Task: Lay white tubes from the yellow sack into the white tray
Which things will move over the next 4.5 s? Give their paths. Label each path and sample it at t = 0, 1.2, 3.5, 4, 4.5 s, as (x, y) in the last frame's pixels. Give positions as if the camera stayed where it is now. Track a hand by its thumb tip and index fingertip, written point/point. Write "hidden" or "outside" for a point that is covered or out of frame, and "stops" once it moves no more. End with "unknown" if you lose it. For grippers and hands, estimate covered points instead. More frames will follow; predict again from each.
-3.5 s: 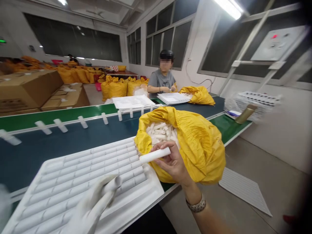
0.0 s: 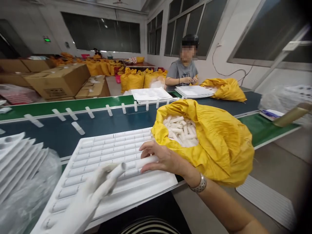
white plastic tube: (147, 161) (152, 177) (90, 129) stops
right hand: (144, 172)/(142, 149) (152, 184)/(154, 179) (186, 149)/(180, 143) unknown

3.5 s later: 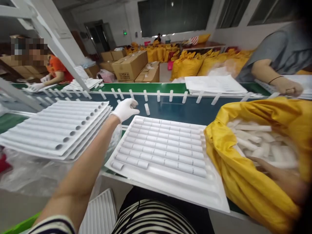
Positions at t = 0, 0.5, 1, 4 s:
white plastic tube: hidden hidden (256, 167) (160, 113)

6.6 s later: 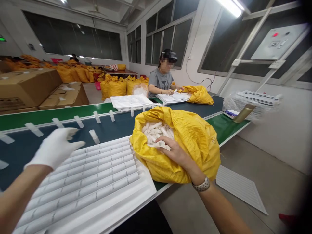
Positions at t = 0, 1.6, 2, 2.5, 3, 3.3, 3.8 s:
white plastic tube: (162, 145) (140, 187) (108, 143) (102, 139) (96, 135) stops
white plastic tube: hidden hidden hidden hidden (163, 150) (169, 150) (133, 183)
white tube cap: hidden hidden (119, 184) (119, 184) (120, 182) (119, 184) (116, 192)
left hand: (92, 138)/(85, 135) (127, 202)/(136, 185) (107, 150)/(107, 148) unknown
right hand: (159, 147)/(157, 143) (132, 203)/(133, 193) (156, 141)/(154, 140) (163, 151)/(156, 146) (160, 153)/(160, 151) (175, 149)/(171, 143) (130, 201)/(126, 178)

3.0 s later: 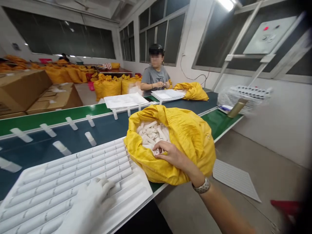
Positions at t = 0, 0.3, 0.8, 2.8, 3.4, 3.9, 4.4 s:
white plastic tube: (157, 151) (161, 152) (125, 190) (86, 140) stops
white tube cap: (114, 189) (112, 191) (105, 203) hidden hidden hidden hidden
white plastic tube: hidden hidden hidden hidden (151, 145) (136, 170) (133, 170)
white tube cap: hidden hidden hidden (99, 200) (103, 192) (106, 184) (106, 187)
left hand: (110, 194)/(114, 188) (112, 189)/(111, 190) (112, 199)/(122, 187) unknown
right hand: (154, 155)/(154, 152) (168, 152)/(164, 145) (122, 211)/(117, 186) (153, 148)/(150, 145) (151, 148)/(149, 144) (126, 189)/(119, 170) (124, 199)/(124, 175)

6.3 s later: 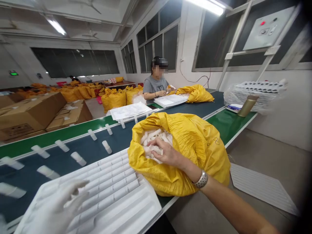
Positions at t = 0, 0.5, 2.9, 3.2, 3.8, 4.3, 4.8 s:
white plastic tube: (153, 150) (132, 180) hidden (100, 148) stops
white plastic tube: hidden hidden (147, 146) (145, 146) (108, 200) (97, 209) (128, 209)
white tube cap: hidden hidden hidden hidden outside (82, 227) (113, 221)
left hand: (89, 182)/(88, 179) outside/(91, 219) unknown
right hand: (153, 151)/(152, 146) (121, 200)/(116, 190) (147, 150)/(144, 149) (146, 149)/(142, 144) (116, 199)/(108, 195) (107, 212)/(102, 202) (133, 223)/(131, 206)

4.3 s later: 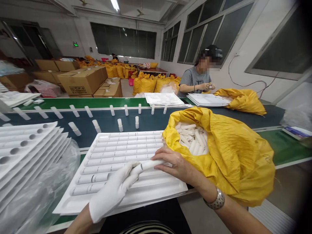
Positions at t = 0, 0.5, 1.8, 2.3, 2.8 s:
white plastic tube: (152, 163) (175, 174) (142, 120) (138, 124) (138, 124)
white tube cap: (136, 170) (155, 177) hidden hidden hidden
white plastic tube: hidden hidden hidden (190, 142) (160, 165)
white tube cap: (101, 177) (101, 177) hidden hidden (119, 178)
left hand: (138, 172)/(142, 171) (159, 182)/(160, 176) (148, 118)/(144, 124) unknown
right hand: (156, 169)/(151, 161) (176, 185)/(173, 174) (181, 148)/(177, 146) (188, 145)/(187, 140) (166, 169)/(164, 158)

